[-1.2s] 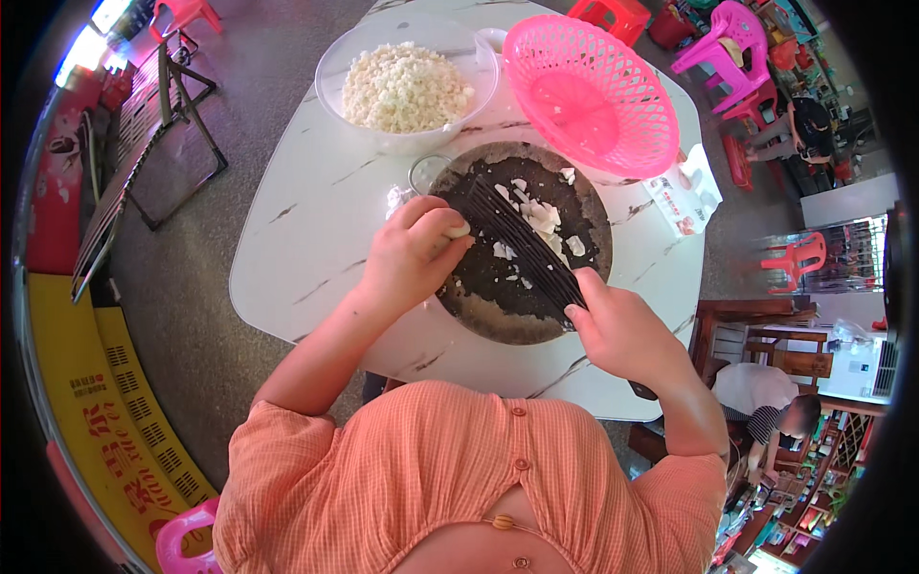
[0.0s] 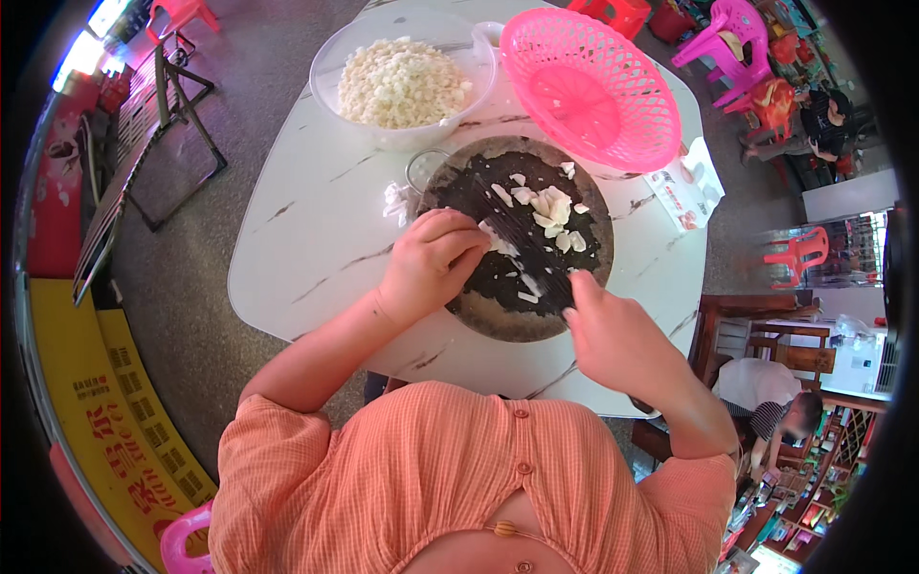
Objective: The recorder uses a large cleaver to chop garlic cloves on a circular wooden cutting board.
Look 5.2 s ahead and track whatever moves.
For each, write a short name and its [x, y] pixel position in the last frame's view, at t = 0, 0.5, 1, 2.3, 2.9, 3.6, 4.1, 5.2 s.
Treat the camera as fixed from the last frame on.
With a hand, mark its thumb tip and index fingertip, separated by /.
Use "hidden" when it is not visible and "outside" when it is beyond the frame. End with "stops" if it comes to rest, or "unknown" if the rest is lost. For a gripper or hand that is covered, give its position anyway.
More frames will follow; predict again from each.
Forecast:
large black cleaver: [528, 250] [525, 242] [497, 225] [556, 224] [545, 222] [563, 213] [530, 223] [536, 257]
peeled white garlic clove: hidden hidden hidden [494, 226] [454, 246] [459, 240] [461, 237] [482, 248]
pile of white garlic slices: [553, 211] [553, 211] [553, 211] [525, 248] [494, 244] [525, 221] [541, 218] [542, 212]
left hand: [476, 243]/[482, 235] [478, 246]/[483, 236] [476, 245]/[482, 238] [480, 237]/[487, 222] [460, 258]/[457, 229] [495, 231]/[494, 200] [455, 250]/[455, 229] [474, 265]/[475, 255]
right hand: [569, 316]/[577, 291] [578, 319]/[585, 292] [550, 293]/[560, 270] [600, 300]/[610, 280] [589, 295]/[599, 276] [600, 276]/[610, 259] [581, 287]/[590, 267] [589, 326]/[593, 298]

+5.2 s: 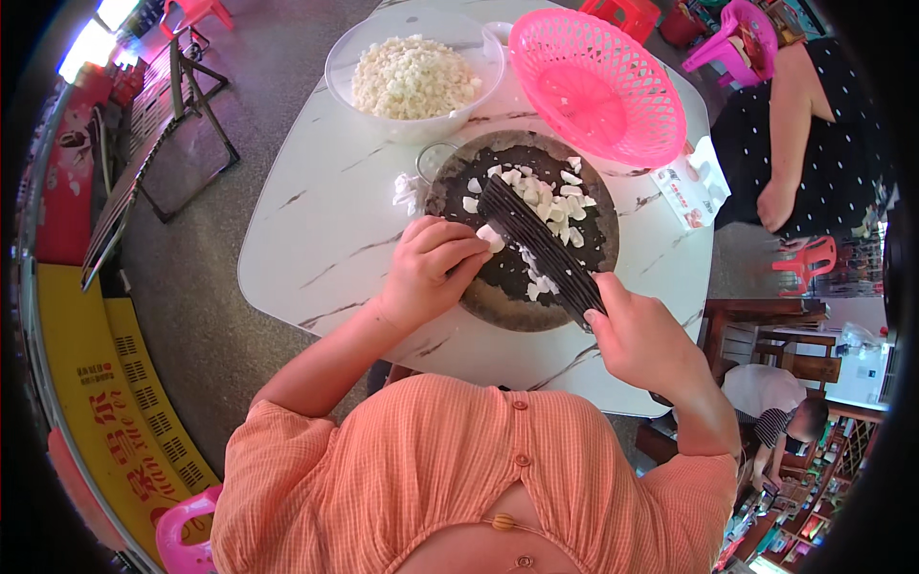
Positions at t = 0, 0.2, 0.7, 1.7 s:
large black cleaver: [543, 248] [532, 245] [532, 240] [520, 237]
right hand: [594, 318]/[599, 289] [586, 308]/[591, 287] [589, 308]/[598, 284] [578, 306]/[587, 281]

